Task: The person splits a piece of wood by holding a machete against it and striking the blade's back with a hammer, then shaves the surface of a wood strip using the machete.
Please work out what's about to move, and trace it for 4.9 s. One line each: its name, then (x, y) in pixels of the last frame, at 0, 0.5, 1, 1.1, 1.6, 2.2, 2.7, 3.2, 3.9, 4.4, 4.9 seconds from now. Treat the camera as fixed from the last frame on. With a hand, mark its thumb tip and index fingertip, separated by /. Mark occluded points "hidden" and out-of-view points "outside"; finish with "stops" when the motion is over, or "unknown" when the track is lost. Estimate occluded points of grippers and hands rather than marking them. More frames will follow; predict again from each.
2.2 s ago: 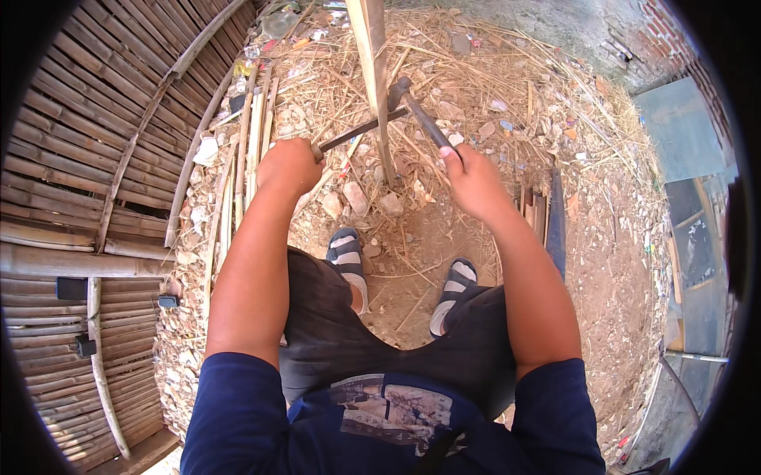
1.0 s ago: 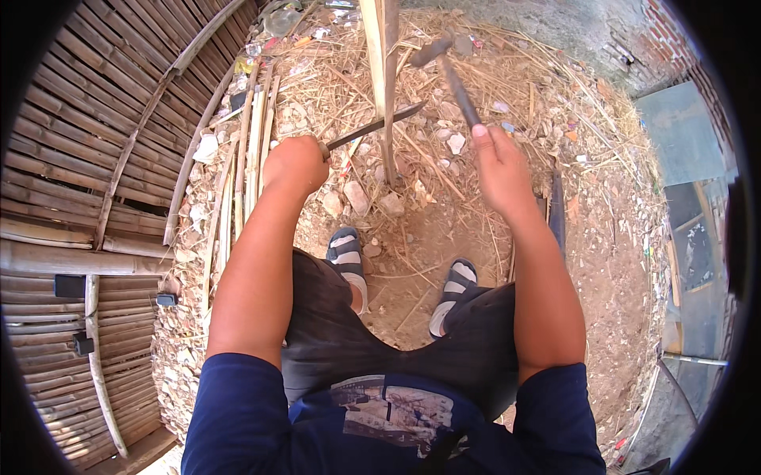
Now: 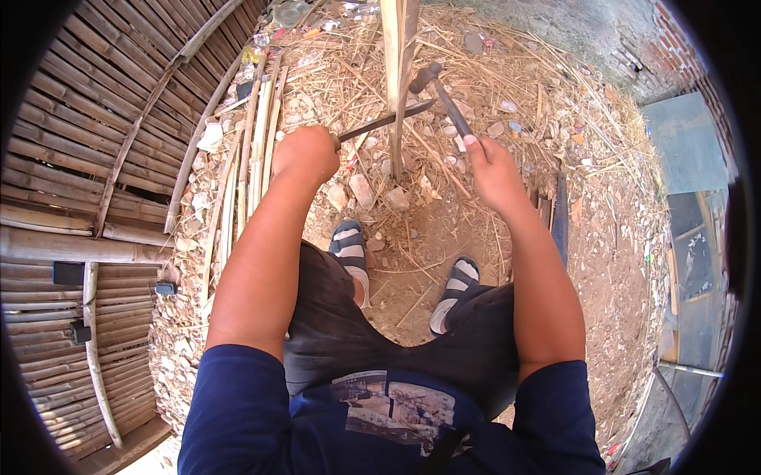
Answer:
machete with wooden handle: (369, 126) (372, 123) (371, 127) (372, 129) (373, 129) (373, 131) (379, 129) (379, 133) (384, 135) (388, 130) (381, 132)
hammer: (452, 110) (457, 113) (454, 119) (456, 106) (453, 112) (457, 101) (461, 108) (449, 127) (495, 83) (467, 150) (453, 124)
split bamboo strip with brown outer face: (405, 69) (406, 68) (406, 70) (410, 72) (411, 74) (410, 71) (419, 73) (426, 70) (430, 75) (430, 78) (421, 76)
pale split bamboo strip: (394, 64) (394, 62) (394, 66) (397, 67) (399, 70) (397, 66) (406, 68) (412, 66) (415, 71) (418, 73) (408, 72)
left hand: (331, 154)/(325, 151) (334, 154)/(327, 151) (335, 155)/(329, 152) (333, 156)/(327, 153) (337, 156)/(331, 154) (335, 158)/(332, 155) (337, 156)/(333, 155) (338, 162)/(336, 157) (348, 163)/(341, 160) (348, 160)/(353, 155) (346, 160)/(346, 157)
right hand: (470, 134)/(476, 153) (470, 139)/(475, 160) (466, 143)/(472, 158) (472, 132)/(476, 150) (470, 138)/(476, 155) (474, 128)/(478, 146) (477, 136)/(481, 156) (464, 148)/(473, 166) (501, 122)/(498, 143) (483, 162)/(494, 180) (463, 149)/(474, 163)

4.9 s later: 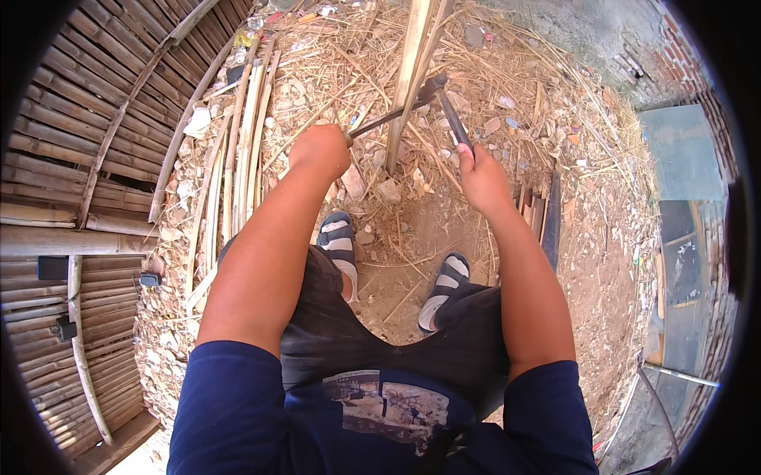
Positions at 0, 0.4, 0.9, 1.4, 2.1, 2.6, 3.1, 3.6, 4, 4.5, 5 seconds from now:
hammer: (453, 119) (511, 89) (537, 77) (510, 73) (455, 111) (519, 64) (498, 64) (468, 100) (445, 137) (438, 138) (452, 116)
split bamboo strip with brown outer face: (422, 67) (420, 72) (417, 70) (415, 70) (423, 71) (415, 67) (448, 67) (432, 70) (431, 68) (426, 67) (419, 72)
pale split bamboo strip: (409, 62) (407, 66) (404, 65) (402, 65) (407, 67) (399, 64) (427, 64) (414, 68) (415, 66) (412, 62) (405, 68)
right hand: (462, 145)/(473, 160) (485, 133)/(488, 147) (512, 117)/(499, 133) (505, 114)/(494, 133) (460, 141)/(471, 157) (503, 103)/(494, 121) (498, 102)/(490, 123) (474, 126)/(478, 143) (451, 155)/(459, 169) (447, 157)/(455, 169) (457, 141)/(463, 157)

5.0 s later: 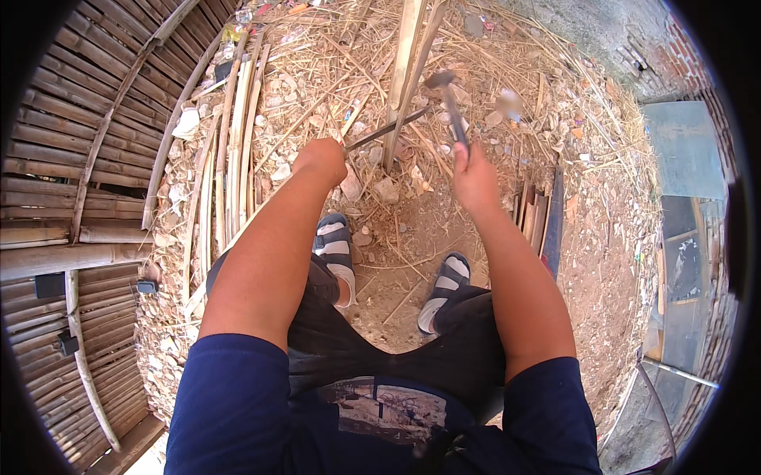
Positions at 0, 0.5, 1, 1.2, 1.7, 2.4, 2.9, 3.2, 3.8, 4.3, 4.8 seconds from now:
machete with wooden handle: (373, 135) (370, 138) (370, 141) (372, 139) (369, 143) (369, 147) (351, 165) (357, 164) (361, 164) (356, 171) (361, 166)
hammer: (454, 115) (525, 54) (482, 72) (465, 109) (504, 72) (460, 110) (440, 138) (439, 121) (426, 138) (407, 161) (427, 145)
split bamboo strip with brown outer face: (419, 67) (418, 69) (420, 64) (419, 66) (408, 68) (401, 67) (290, 78) (325, 51) (359, 64) (359, 58) (355, 55)
pale split bamboo strip: (403, 62) (403, 65) (403, 62) (403, 63) (392, 65) (384, 65) (292, 71) (311, 67) (345, 62) (331, 55) (326, 53)
left hand: (333, 167)/(332, 163) (331, 166)/(328, 163) (333, 167)/(338, 162) (332, 168)/(338, 163) (334, 170)/(331, 168) (342, 174)/(335, 172) (329, 186)/(319, 182) (339, 186)/(326, 183) (344, 190)/(329, 190) stops
right hand: (460, 142)/(465, 158) (507, 93)/(495, 111) (481, 108)/(476, 129) (459, 144)/(465, 156) (484, 109)/(480, 124) (448, 142)/(451, 155) (443, 155)/(444, 172) (440, 149)/(438, 164) (429, 160)/(428, 174) (415, 170)/(416, 183) (432, 161)/(427, 177)

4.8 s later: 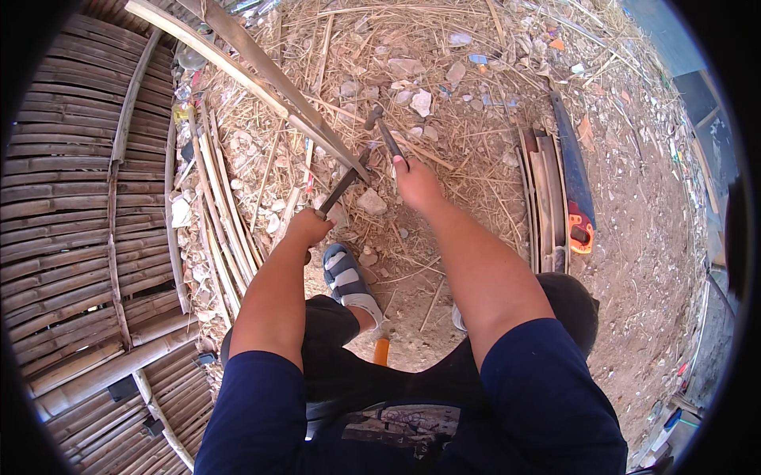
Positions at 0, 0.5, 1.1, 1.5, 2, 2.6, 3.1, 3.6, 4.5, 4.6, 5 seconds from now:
machete with wooden handle: (340, 188) (340, 189) (338, 169) (367, 141) (317, 146) (676, 300) (604, 322) (632, 339) (611, 99) (605, 92) (645, 125)
hammer: (389, 140) (399, 143) (479, 133) (469, 159) stops
split bamboo strip with brown outer face: (283, 83) (296, 86) (328, 79) (472, 164) (472, 164) (472, 164) (472, 164) (472, 164) (472, 164) (472, 164) (486, 143)
pale split bamboo strip: (262, 93) (304, 79) (315, 77) (335, 85) stops
left hand: (333, 219)/(319, 223) (336, 223)/(321, 230) (351, 196)/(338, 206) (370, 168)/(372, 185) (343, 193)/(326, 174) outside unknown
right hand: (397, 157)/(404, 173) (407, 159)/(412, 174) (454, 123)/(465, 131) (378, 157)/(366, 192) (352, 248)/(343, 218) (618, 348)/(624, 341) (580, 358)/(579, 353) (596, 385)/(599, 376) (558, 226)/(556, 208) (556, 218)/(555, 203) (602, 197)/(604, 192)

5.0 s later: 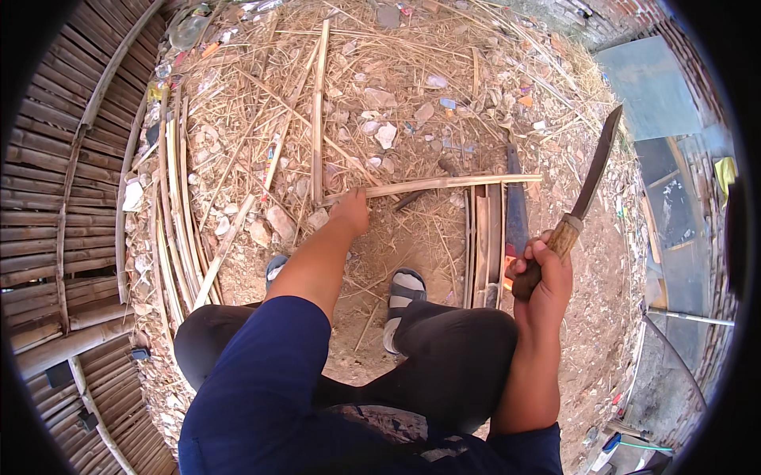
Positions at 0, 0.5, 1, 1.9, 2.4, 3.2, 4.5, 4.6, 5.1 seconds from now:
machete with wooden handle: (587, 190) (563, 176) (514, 163) (337, 157) (390, 143) (222, 255) (151, 354) (191, 369) (173, 334)
split bamboo strip with brown outer face: (438, 183) (431, 188) (198, 145) (243, 353) (228, 346) outside outside outside (172, 473)
left hand: (365, 211)/(360, 188) (349, 203)/(347, 195) (165, 189)/(154, 175) (159, 388)/(104, 363) (163, 422)/(106, 386) (77, 353)/(68, 324) (79, 306)/(84, 294) (81, 306)/(87, 295) (91, 305)/(94, 294)
right hand: (538, 245)/(540, 240) (521, 245)/(523, 238) (464, 249)/(471, 237) (314, 244)/(317, 236) (345, 206)/(346, 201) (326, 358)/(319, 293) (311, 453)/(321, 393) (313, 439)/(325, 379) (308, 435)/(322, 374)

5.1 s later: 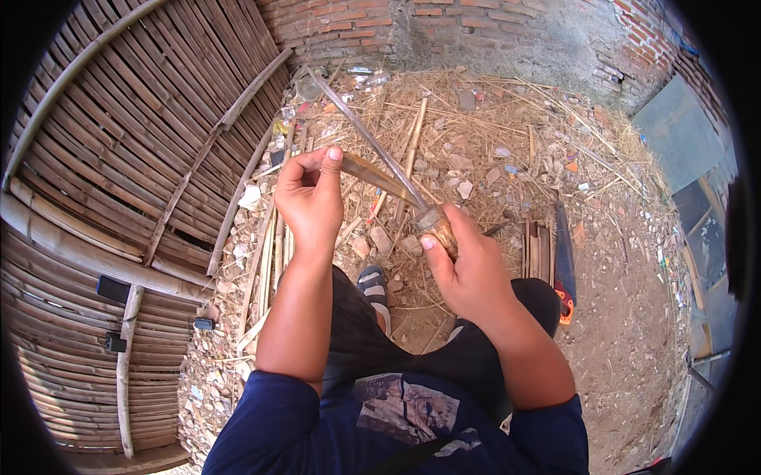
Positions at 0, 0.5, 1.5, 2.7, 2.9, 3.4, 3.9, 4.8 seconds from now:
machete with wooden handle: (390, 162) (403, 203) (374, 173) (379, 201) (381, 190) (388, 196) (398, 172) (404, 193)
split bamboo strip with brown outer face: (379, 178) (374, 186) (373, 187) (387, 192) (383, 190) (391, 192) (394, 181) (389, 186)
left hand: (334, 151)/(328, 154) (319, 155)/(315, 158) (318, 163)/(313, 164) (333, 167)/(326, 167) (332, 167)/(323, 168) (340, 165)/(332, 165) (353, 151)/(345, 153) (344, 158)/(336, 160)
right hand: (425, 245)/(438, 214) (425, 252)/(438, 227) (404, 246)/(418, 211) (407, 257)/(423, 225) (412, 252)/(428, 218) (419, 251)/(436, 221) (424, 243)/(439, 214) (426, 246)/(443, 217)

